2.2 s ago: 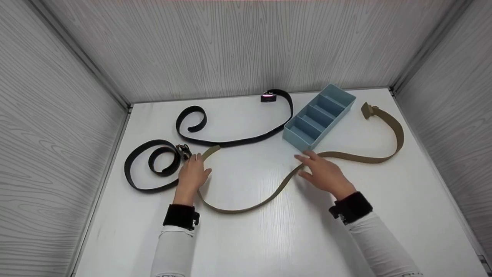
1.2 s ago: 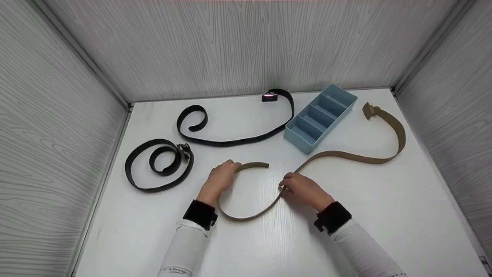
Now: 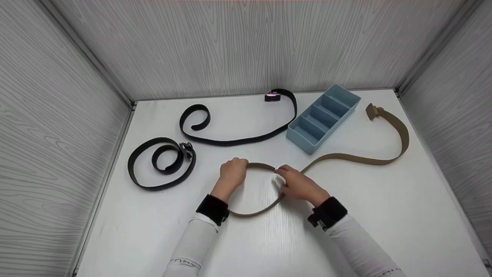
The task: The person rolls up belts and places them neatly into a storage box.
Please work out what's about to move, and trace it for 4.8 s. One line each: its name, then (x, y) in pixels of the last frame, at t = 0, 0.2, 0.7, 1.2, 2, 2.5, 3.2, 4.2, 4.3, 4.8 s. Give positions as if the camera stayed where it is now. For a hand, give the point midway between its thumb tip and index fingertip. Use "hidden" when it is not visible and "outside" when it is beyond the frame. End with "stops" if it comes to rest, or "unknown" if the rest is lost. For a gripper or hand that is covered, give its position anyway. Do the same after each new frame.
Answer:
tan canvas belt: (306, 167) (308, 170) (307, 172) (304, 176) (298, 177) (297, 175) (298, 173) (299, 163) (297, 162) (292, 155)
left hand: (241, 164) (250, 163) (257, 171) (252, 175) (245, 181) (233, 182) stops
right hand: (275, 174) (274, 172) (269, 178) (266, 199) (304, 172) (305, 169) (306, 168) (247, 179) (245, 179) (241, 183)

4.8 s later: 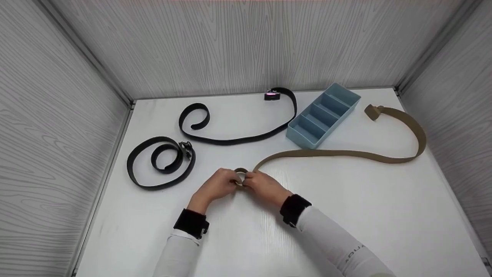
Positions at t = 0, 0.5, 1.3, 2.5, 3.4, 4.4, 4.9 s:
tan canvas belt: (292, 154) (292, 156) (291, 159) (283, 158) (280, 161) (276, 164) (275, 165)
left hand: (236, 180) (232, 176) (233, 174) (240, 170) (238, 171) (240, 169) (243, 167)
right hand: (240, 183) (242, 187) (246, 185) (246, 185) (246, 185) (249, 183) (250, 183)

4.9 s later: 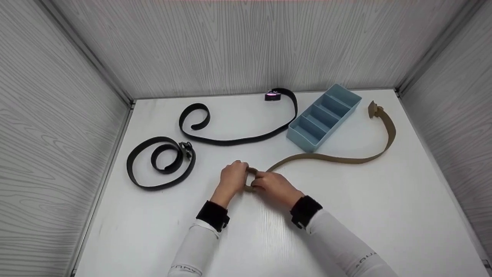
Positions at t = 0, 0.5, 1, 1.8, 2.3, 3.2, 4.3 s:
tan canvas belt: (275, 166) (276, 169) (273, 172) (273, 170) (255, 180) stops

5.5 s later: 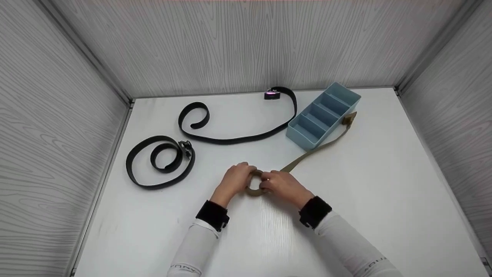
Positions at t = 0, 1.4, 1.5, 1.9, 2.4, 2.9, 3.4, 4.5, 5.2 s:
left hand: (249, 171) (250, 172) (249, 171) (243, 173) (237, 172) (236, 173) (241, 171) (250, 175) (252, 175)
right hand: (259, 186) (261, 185) (259, 187) (262, 178) (316, 166) (325, 165) (274, 186) (265, 189) (264, 191)

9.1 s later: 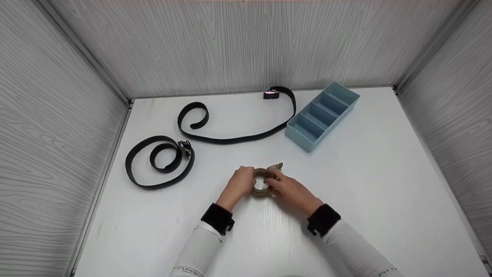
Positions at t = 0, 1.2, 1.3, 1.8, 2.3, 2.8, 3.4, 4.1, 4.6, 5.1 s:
tan canvas belt: (262, 182) (261, 181) (263, 180) (295, 165) (316, 134) (314, 123) (313, 122) (306, 131) (305, 130) (308, 125)
blue divided storage box: (322, 116) (322, 116) (322, 116) (322, 116) (322, 116) (324, 113) (331, 121) (336, 125) stops
left hand: (249, 175) (251, 173) (254, 171) (272, 158) (299, 151) (306, 145) (300, 153) (300, 151) (300, 148) (300, 145)
right hand: (264, 184) (266, 180) (267, 179) (296, 161) (317, 128) (316, 117) (314, 115) (305, 126) stops

